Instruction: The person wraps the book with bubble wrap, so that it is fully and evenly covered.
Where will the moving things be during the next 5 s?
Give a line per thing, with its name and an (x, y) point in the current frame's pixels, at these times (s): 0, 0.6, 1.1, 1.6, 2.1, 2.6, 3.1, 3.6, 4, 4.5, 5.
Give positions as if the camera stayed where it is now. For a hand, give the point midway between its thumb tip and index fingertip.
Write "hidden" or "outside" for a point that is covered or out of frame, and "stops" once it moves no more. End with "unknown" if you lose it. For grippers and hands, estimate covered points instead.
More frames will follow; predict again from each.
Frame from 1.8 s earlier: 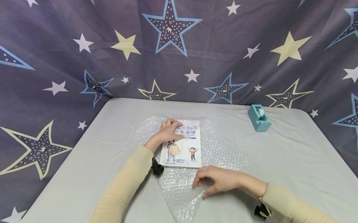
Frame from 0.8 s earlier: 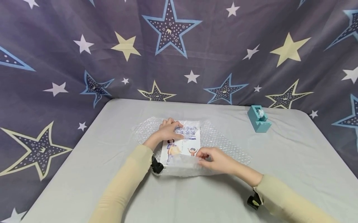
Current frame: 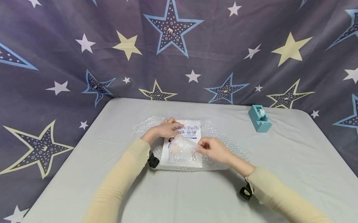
left hand: (179, 128) (180, 128) (182, 133) (182, 133) (184, 136) (185, 136) unknown
right hand: (194, 150) (198, 145) (198, 144) (199, 143) (200, 143) (205, 148) (213, 156) (221, 160) (226, 163) (236, 158) (242, 154)

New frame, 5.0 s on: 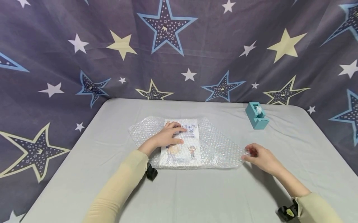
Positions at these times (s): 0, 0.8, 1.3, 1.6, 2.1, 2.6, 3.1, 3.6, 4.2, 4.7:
clear bubble wrap sheet: (187, 146) (187, 146) (187, 146) (186, 146) (186, 146) (184, 146) (182, 148) (177, 148) stops
right hand: (239, 152) (239, 152) (235, 146) (233, 144) (223, 139) (211, 141) (199, 143) (183, 148) (172, 152) (167, 156)

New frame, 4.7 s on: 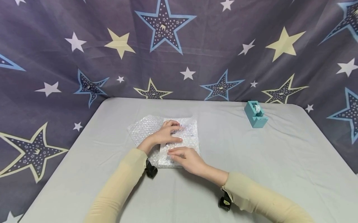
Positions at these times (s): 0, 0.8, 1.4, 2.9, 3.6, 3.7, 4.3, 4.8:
left hand: (180, 134) (177, 130) (178, 129) (174, 129) (154, 123) (151, 122) (131, 124) (134, 126)
right hand: (166, 155) (173, 152) (182, 141) (178, 142) stops

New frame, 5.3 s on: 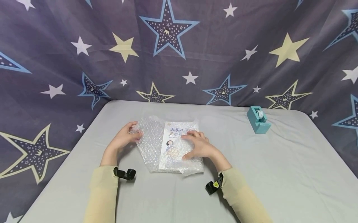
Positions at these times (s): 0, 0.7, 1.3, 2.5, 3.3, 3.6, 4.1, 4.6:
clear bubble wrap sheet: (171, 146) (173, 146) (174, 146) (179, 148) stops
left hand: (137, 128) (141, 122) (151, 121) (174, 130) (179, 134) (179, 134) (179, 137) (182, 136)

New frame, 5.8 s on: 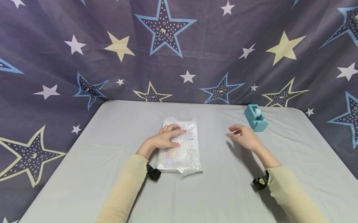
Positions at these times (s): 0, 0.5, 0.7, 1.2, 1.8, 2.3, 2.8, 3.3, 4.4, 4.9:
right hand: (226, 131) (245, 124) (252, 121) (259, 120) (256, 120) (254, 120) (254, 120) (254, 122) (257, 125) (255, 128)

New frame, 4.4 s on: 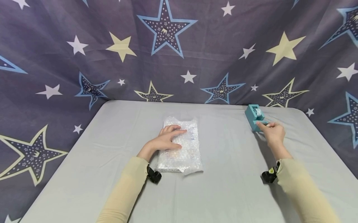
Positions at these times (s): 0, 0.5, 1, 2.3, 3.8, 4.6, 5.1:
strip of clear tape: (262, 122) (264, 126) (264, 130) (266, 126) (268, 129) (256, 129) (238, 134)
right hand: (257, 125) (255, 128) (254, 132) (260, 128) (261, 130) (250, 130) (233, 134)

